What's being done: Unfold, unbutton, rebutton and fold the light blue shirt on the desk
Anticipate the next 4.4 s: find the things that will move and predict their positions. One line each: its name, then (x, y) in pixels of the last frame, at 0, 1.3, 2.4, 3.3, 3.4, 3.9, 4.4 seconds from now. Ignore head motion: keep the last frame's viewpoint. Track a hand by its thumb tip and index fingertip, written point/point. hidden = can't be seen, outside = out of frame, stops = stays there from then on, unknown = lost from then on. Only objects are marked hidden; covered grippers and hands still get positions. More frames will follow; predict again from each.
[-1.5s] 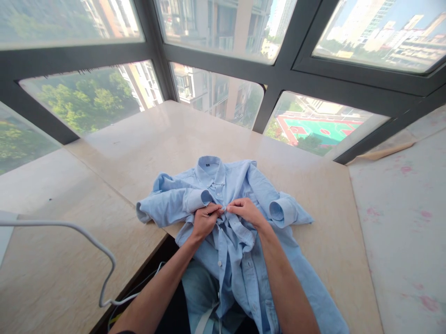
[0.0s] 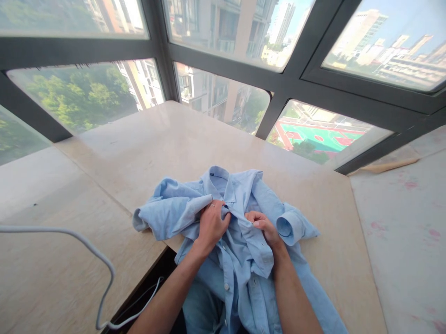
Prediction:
right hand: (254, 224)/(253, 226) (233, 212)/(230, 216) (233, 213)/(230, 217) (232, 216)/(227, 213) (232, 216)/(227, 214) (230, 216)/(229, 217) (231, 215)/(229, 217)

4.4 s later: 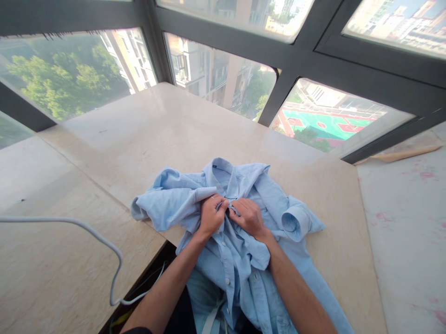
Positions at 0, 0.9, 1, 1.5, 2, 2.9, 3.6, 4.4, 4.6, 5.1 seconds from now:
left hand: (227, 201)/(228, 207) (226, 200)/(227, 207) (226, 200)/(227, 207) (226, 202)/(227, 208) (226, 200)/(227, 207) (220, 205)/(226, 196) (215, 207)/(220, 193) (230, 209)/(235, 196) (232, 209)/(234, 200) (227, 206)/(232, 202)
right hand: (231, 208)/(230, 210) (232, 209)/(227, 204) (232, 209)/(227, 205) (233, 207)/(230, 209) (236, 207)/(234, 209) (233, 209)/(239, 216) (224, 201)/(227, 200) (235, 202)/(234, 206) stops

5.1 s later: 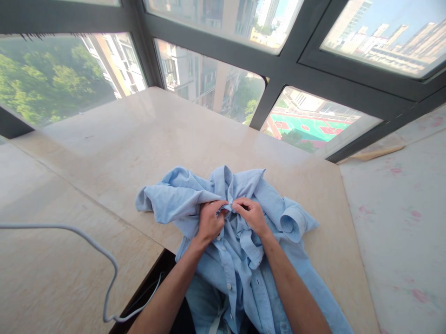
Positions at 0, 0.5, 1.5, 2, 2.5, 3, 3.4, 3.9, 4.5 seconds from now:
left hand: (225, 209)/(230, 205) (222, 210)/(230, 207) (221, 212)/(232, 209) (222, 209)/(231, 210) (221, 209)/(231, 210) (220, 209)/(229, 206) (224, 206)/(225, 203) (220, 204)/(221, 200) (211, 201)/(214, 197)
right hand: (234, 204)/(233, 207) (234, 208)/(228, 206) (234, 209)/(232, 214) (234, 208)/(233, 211) (233, 209)/(233, 208) (234, 213)/(227, 206) (230, 213)/(229, 214) (257, 191)/(254, 195) (282, 185)/(280, 185)

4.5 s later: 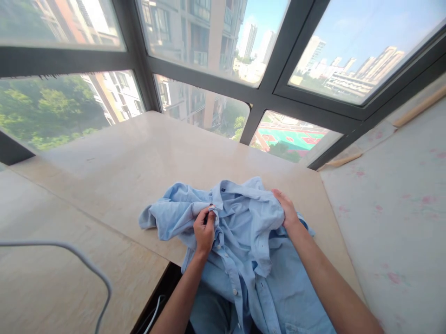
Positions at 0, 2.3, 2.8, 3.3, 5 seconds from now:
light blue shirt: (240, 241) (216, 234) outside hidden (146, 146)
left hand: (212, 211)/(214, 208) (69, 25)/(31, 2) unknown
right hand: (272, 192)/(271, 193) (273, 228)/(271, 223) (245, 245)/(241, 240) (258, 251)/(254, 241) (258, 249)/(254, 240)

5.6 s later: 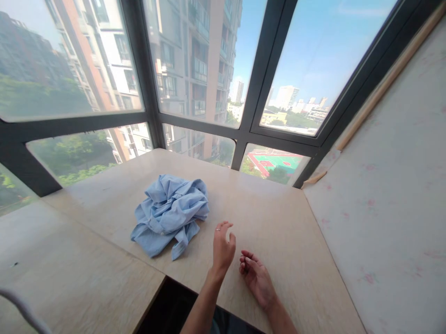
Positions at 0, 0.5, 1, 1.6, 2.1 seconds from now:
left hand: (228, 233)/(233, 225) (235, 252)/(241, 253) (236, 255)/(241, 256) stops
right hand: (247, 258)/(245, 253) (278, 250)/(274, 249) (287, 256)/(286, 254) stops

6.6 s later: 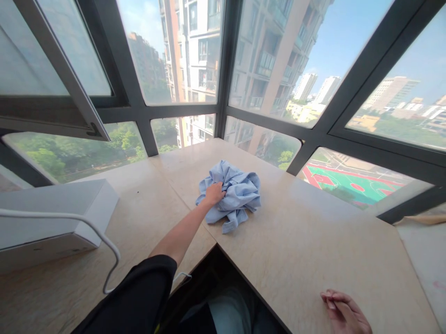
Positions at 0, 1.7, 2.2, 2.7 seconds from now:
light blue shirt: (231, 195) (330, 246) (318, 189) (316, 233)
left hand: (224, 192)/(222, 186) (256, 119)/(251, 130) unknown
right hand: (332, 297)/(335, 299) outside unknown

